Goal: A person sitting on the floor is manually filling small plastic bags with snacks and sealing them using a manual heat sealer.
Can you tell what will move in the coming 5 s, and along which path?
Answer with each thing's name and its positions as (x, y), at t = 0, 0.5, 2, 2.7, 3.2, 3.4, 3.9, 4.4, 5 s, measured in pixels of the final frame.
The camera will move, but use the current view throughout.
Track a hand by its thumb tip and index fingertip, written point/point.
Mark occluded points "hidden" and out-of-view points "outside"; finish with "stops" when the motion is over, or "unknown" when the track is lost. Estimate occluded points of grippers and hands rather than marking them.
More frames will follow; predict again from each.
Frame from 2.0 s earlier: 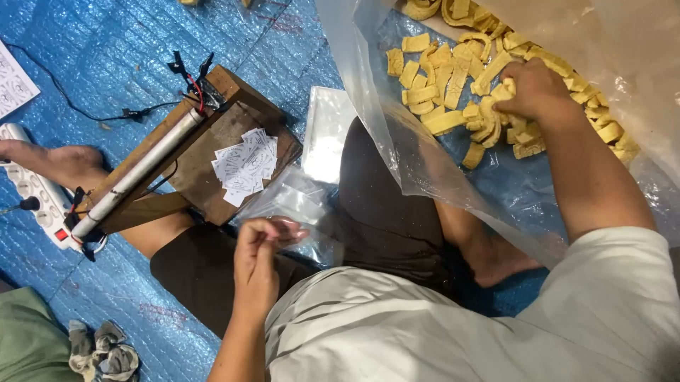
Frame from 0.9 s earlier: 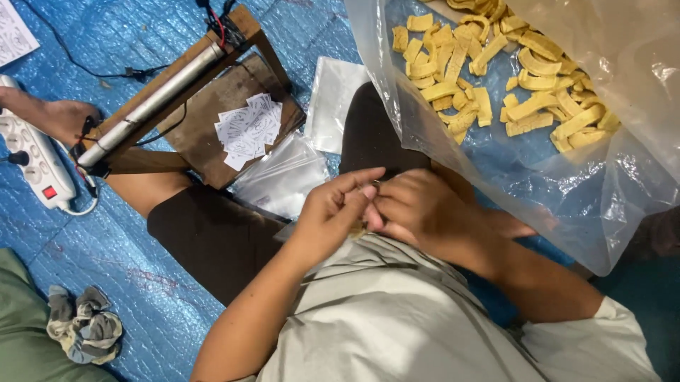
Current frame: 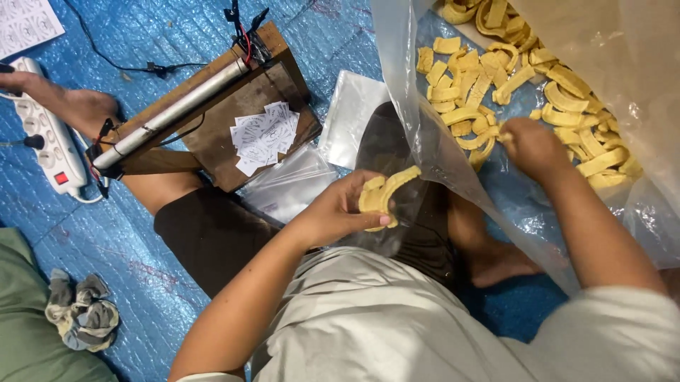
small clear plastic bag: (388, 210) (394, 209) (373, 193) (324, 240) (262, 248) (247, 244) (249, 241) (247, 238) (233, 285)
handful of yellow snack strips: (380, 197) (381, 214) (368, 199) (318, 249) (262, 252) (256, 249) (258, 245) (254, 243) (219, 294)
yellow snack strip: (503, 136) (410, 194) hidden hidden hidden hidden hidden hidden hidden
left hand: (384, 224)/(389, 189) (384, 246)/(389, 200) (378, 231)/(379, 177) (326, 275)/(310, 224) (284, 271)/(261, 232) (271, 266)/(246, 232) (279, 259)/(252, 225) (279, 259)/(254, 221) (252, 337)/(230, 248)
right hand: (511, 141)/(507, 135) (476, 197)/(424, 182) (547, 105)/(551, 94) (350, 228)/(341, 226) (287, 138)/(277, 123) (305, 140)/(293, 125) (299, 137)/(292, 122) (304, 134)/(300, 129) (248, 288)/(249, 278)

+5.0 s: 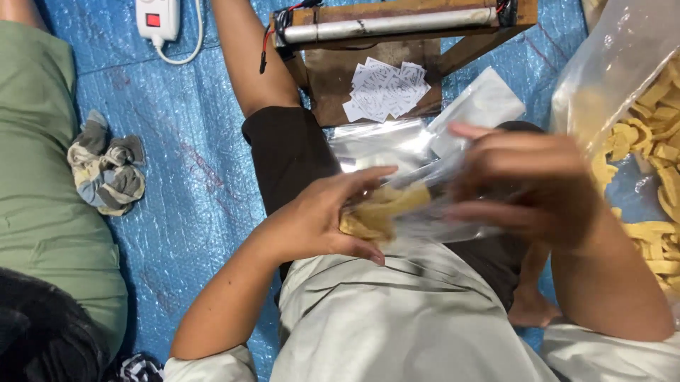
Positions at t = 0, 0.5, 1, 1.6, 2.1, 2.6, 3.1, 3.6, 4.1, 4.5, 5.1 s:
small clear plastic bag: (404, 210) (331, 232) (321, 241) (316, 227) (367, 165) (417, 109) (418, 104) (424, 102) (419, 171) (408, 202) hidden
handful of yellow snack strips: (380, 212) (324, 232) (306, 233) (304, 221) (362, 161) (415, 123) (417, 118) (417, 114) (416, 175) (407, 207) hidden
small printed paper label: hidden hidden hidden (300, 240) (363, 173) (414, 119) (416, 115) (415, 120) (410, 172) (406, 224) hidden
left hand: (376, 268)/(393, 173) (356, 315)/(337, 197) (294, 263)/(281, 259) (283, 264)/(267, 266) (326, 177)/(333, 163) (382, 66)/(386, 62) (383, 63)/(385, 61) (387, 75)/(388, 73) (348, 167)/(346, 167) (396, 210)/(378, 150) (380, 191)/(377, 185)
right hand: (450, 221)/(468, 212) (373, 249)/(358, 238) (376, 254)/(382, 227) (390, 234)/(388, 225) (417, 171)/(413, 166) (474, 57)/(472, 58) (472, 56)/(472, 55) (487, 64)/(483, 63) (498, 171)/(456, 143) (428, 207)/(440, 161) (474, 157)/(453, 146)

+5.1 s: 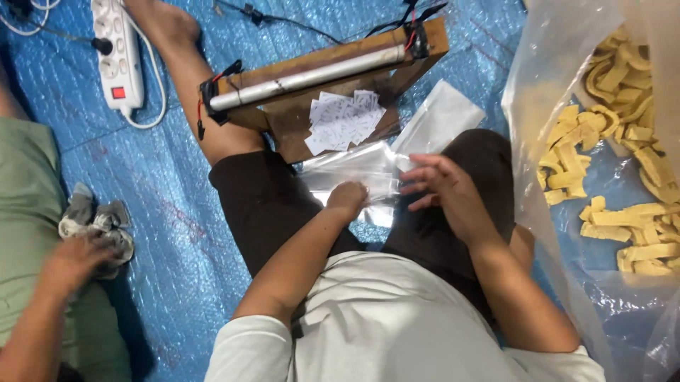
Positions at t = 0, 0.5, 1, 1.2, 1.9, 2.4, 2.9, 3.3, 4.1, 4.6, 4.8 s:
small clear plastic bag: (372, 196) (399, 232) (365, 242) (382, 262) (383, 208) (403, 212) (468, 246) (439, 307) (405, 240) (434, 209) (438, 212)
handful of yellow snack strips: hidden hidden hidden hidden (550, 140) (541, 139) (573, 250) (461, 347) (399, 231) (426, 213) (426, 204)
left hand: (366, 204)/(362, 199) (372, 239)/(397, 221) (291, 249)/(293, 259) (377, 244)/(373, 242) (364, 212)/(357, 191) (374, 218)/(375, 189) (458, 233)/(468, 223) (437, 285)/(447, 291) (460, 275)/(476, 277) (438, 247)/(442, 192) (436, 239)/(442, 173)
right hand: (429, 169)/(412, 158) (422, 215)/(420, 212) (439, 219)/(462, 212) (389, 277)/(411, 269) (547, 153)/(562, 110) (539, 153)/(543, 126) (577, 231)/(617, 223) (446, 378)/outside (419, 275)/(431, 264) (574, 122)/(583, 99) (545, 145)/(535, 119)

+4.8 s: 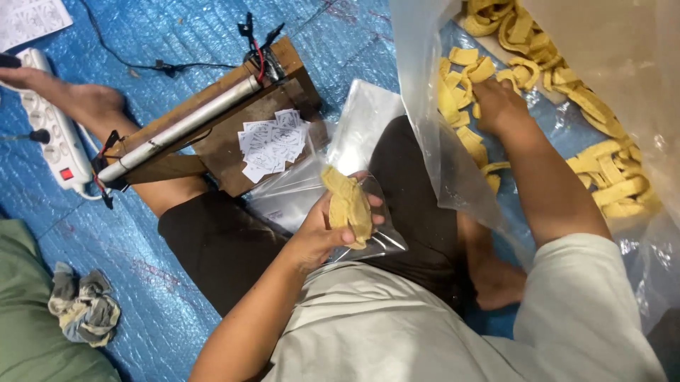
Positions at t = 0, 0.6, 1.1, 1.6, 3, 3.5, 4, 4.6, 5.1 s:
small clear plastic bag: (359, 212) (368, 197) (340, 260) (273, 273) (200, 315) (254, 315) (303, 317) (181, 328) (196, 297)
handful of yellow snack strips: (347, 207) (350, 208) (323, 267) (270, 279) (188, 333) (261, 311) (302, 316) (180, 320) (191, 292)
curled yellow snack: hidden (493, 125) (342, 287) hidden (191, 299) (248, 312) (272, 315) hidden hidden
small printed paper label: hidden hidden hidden hidden (208, 322) hidden hidden hidden (195, 282)
left hand: (353, 240)/(363, 174) (351, 234)/(341, 186) (335, 272)/(322, 234) (266, 319)/(276, 261) (215, 369)/(200, 291) (256, 342)/(238, 306) (282, 346)/(264, 300) (159, 347)/(145, 341) (174, 334)/(164, 327)
right hand: (490, 117)/(475, 95) (477, 144)/(478, 106) (369, 311)/(333, 278) (278, 243)/(295, 239) (236, 348)/(214, 315) (293, 296)/(242, 301) (399, 337)/(352, 318) (231, 314)/(214, 314) (244, 309)/(236, 300)

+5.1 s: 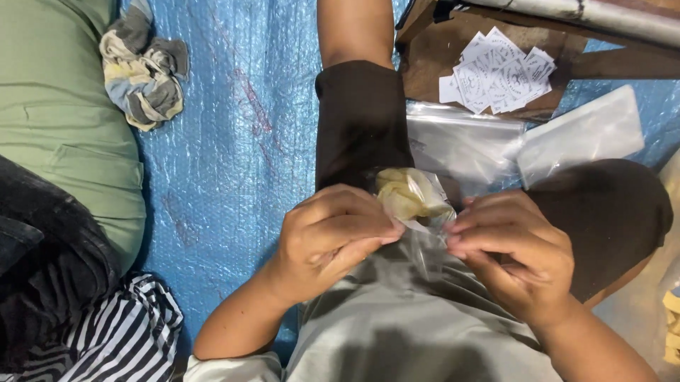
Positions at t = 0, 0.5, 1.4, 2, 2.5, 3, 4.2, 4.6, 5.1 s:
small clear plastic bag: (414, 210) (430, 191) (561, 109) (566, 110) (626, 221) outside hidden hidden hidden
small clear plastic bag: hidden hidden hidden hidden hidden hidden (453, 167) (601, 339) outside
handful of yellow snack strips: (402, 195) (422, 186) (551, 128) (558, 130) (604, 217) outside hidden hidden hidden
small printed paper label: (427, 192) (458, 190) (536, 154) (541, 153) hidden hidden hidden hidden hidden
left hand: (387, 243)/(390, 231) (381, 209)/(394, 192) (540, 35)/(540, 33) (543, 35)/(541, 34) (589, 234)/(576, 224) outside (454, 164)/(449, 166) (583, 352)/(572, 326) outside/(570, 381)
right hand: (451, 256)/(455, 244) (494, 224)/(485, 205) (665, 63)/(660, 60) (675, 64)/(669, 63) outside (554, 367)/(527, 322) (514, 227)/(554, 180) (619, 341)/(677, 269) outside

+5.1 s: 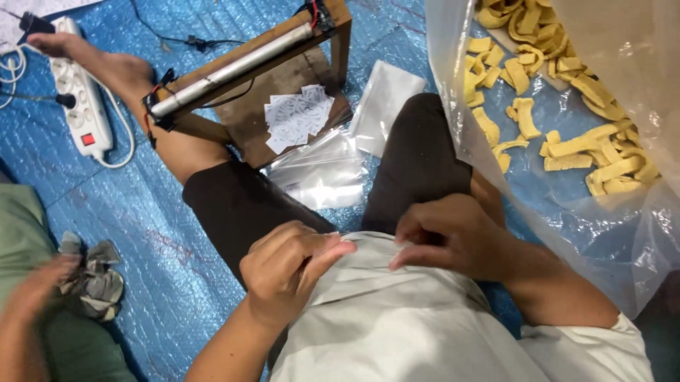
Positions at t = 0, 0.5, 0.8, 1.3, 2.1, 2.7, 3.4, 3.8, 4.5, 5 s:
small clear plastic bag: (372, 249) (417, 196) (398, 167) (367, 190) (357, 185) (415, 184) (392, 230) (392, 216) (383, 208) (387, 192)
handful of yellow snack strips: (574, 152) (574, 152) (574, 152) (574, 152) (529, 129) (493, 228) (402, 327) (389, 229) (403, 187) (414, 162)
left hand: (353, 245)/(330, 243) (376, 232)/(375, 213) (363, 212)/(363, 205) (332, 190)/(320, 170) (336, 190)/(333, 163) (416, 189)/(426, 176) (389, 248)/(409, 230) (368, 218)/(379, 186) (393, 241)/(387, 180) (402, 222)/(393, 173)
right hand: (394, 256)/(400, 245) (508, 162)/(510, 165) (395, 205)/(416, 194) (550, 153)/(550, 143) (505, 150)/(532, 130) (456, 237)/(476, 240) (411, 286)/(407, 281) (386, 256)/(405, 226) (535, 130)/(565, 116) (515, 131)/(519, 129)

